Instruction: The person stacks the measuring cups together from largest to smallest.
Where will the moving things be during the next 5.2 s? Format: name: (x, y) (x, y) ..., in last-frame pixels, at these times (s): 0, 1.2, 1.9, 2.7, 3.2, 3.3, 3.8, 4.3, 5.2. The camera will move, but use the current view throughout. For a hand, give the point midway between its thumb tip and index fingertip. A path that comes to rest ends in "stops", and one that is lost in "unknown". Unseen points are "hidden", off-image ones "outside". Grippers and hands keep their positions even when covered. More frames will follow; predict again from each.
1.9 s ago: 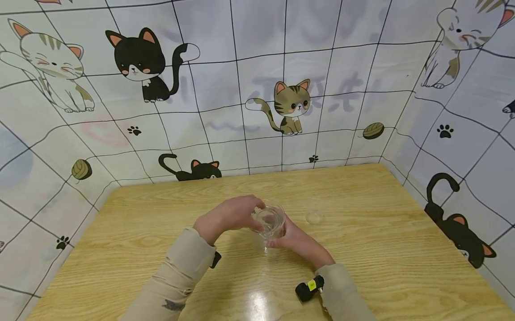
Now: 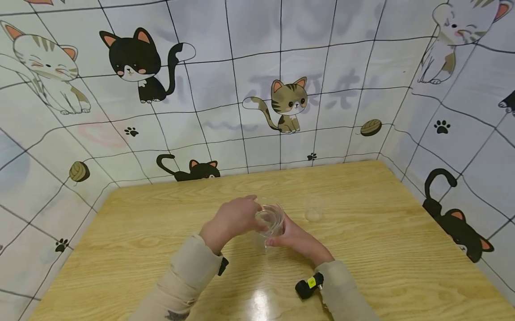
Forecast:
left hand: (267, 222) (265, 230) (266, 229) (269, 221) (273, 212) (272, 210) (266, 206) (260, 207) (260, 222)

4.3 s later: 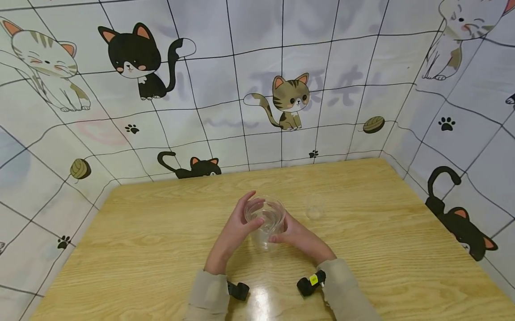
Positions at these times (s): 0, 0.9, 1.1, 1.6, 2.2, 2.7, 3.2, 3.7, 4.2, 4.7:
left hand: (262, 205) (261, 220) stops
right hand: (273, 219) (272, 219) (271, 219) (273, 216) (274, 217) (298, 197) (316, 190) (316, 194) (317, 196) (319, 200)

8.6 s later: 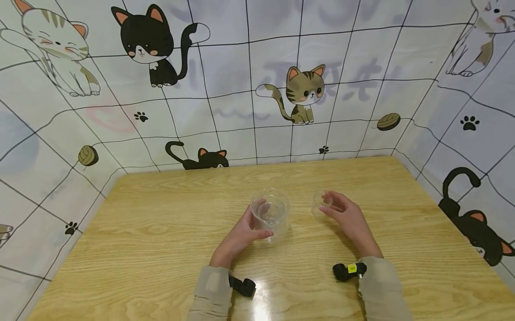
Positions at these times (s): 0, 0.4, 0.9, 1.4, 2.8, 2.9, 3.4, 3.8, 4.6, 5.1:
small clear plastic measuring cup: (322, 203) (321, 203) (320, 202) (317, 198) (307, 189) (306, 188) (307, 186) (305, 186) (298, 188) (288, 194)
right hand: (328, 199) (328, 198) (326, 198) (322, 196) (313, 189) (312, 189) (312, 186) (310, 186) (301, 189) (293, 194)

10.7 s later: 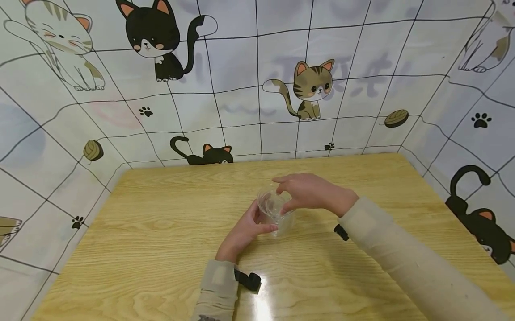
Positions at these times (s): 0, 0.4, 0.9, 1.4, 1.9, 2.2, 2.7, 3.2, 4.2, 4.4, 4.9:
right hand: (283, 205) (284, 206) (283, 207) (284, 209) (284, 209) (283, 207) (281, 205) (281, 200) (285, 188) (287, 187) (286, 193)

